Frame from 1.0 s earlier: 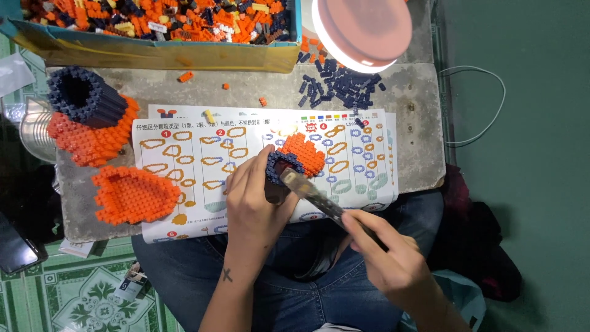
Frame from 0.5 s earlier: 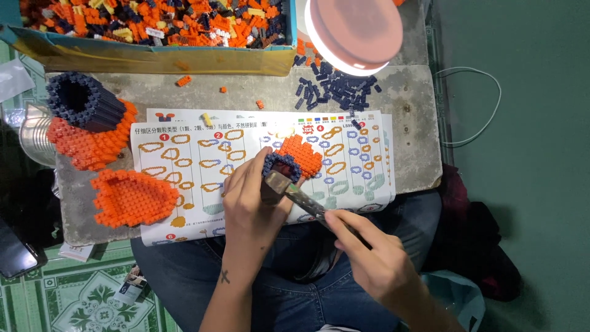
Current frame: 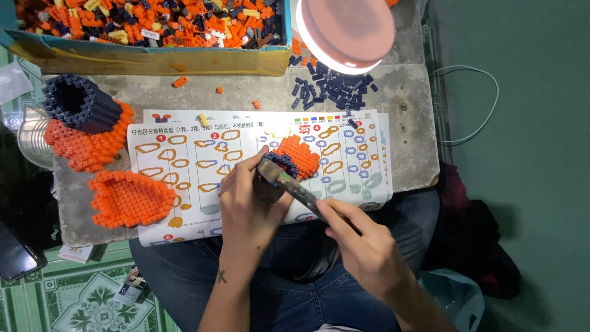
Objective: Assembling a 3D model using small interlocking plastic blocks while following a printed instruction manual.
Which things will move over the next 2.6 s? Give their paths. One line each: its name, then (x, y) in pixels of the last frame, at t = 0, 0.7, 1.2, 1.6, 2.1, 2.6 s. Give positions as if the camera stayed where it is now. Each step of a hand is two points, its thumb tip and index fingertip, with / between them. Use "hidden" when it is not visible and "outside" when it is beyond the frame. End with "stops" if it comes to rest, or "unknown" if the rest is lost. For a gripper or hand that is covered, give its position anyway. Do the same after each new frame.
small worn hammer: (308, 199) (347, 167) (396, 145) (400, 150) stops
small navy and orange block model: (289, 163) (287, 168) (303, 179) (316, 194) (324, 204) (328, 205)
left hand: (291, 192)/(265, 155) (298, 187)/(264, 156) (300, 191)/(294, 182) (310, 222)/(309, 209) (323, 236)/(316, 226) (317, 240)/(310, 225)
right hand: (333, 231)/(323, 204) (365, 199)/(360, 176) (395, 168)/(397, 153) (316, 220)/(331, 173) (321, 224)/(331, 193) (330, 227)/(342, 196)

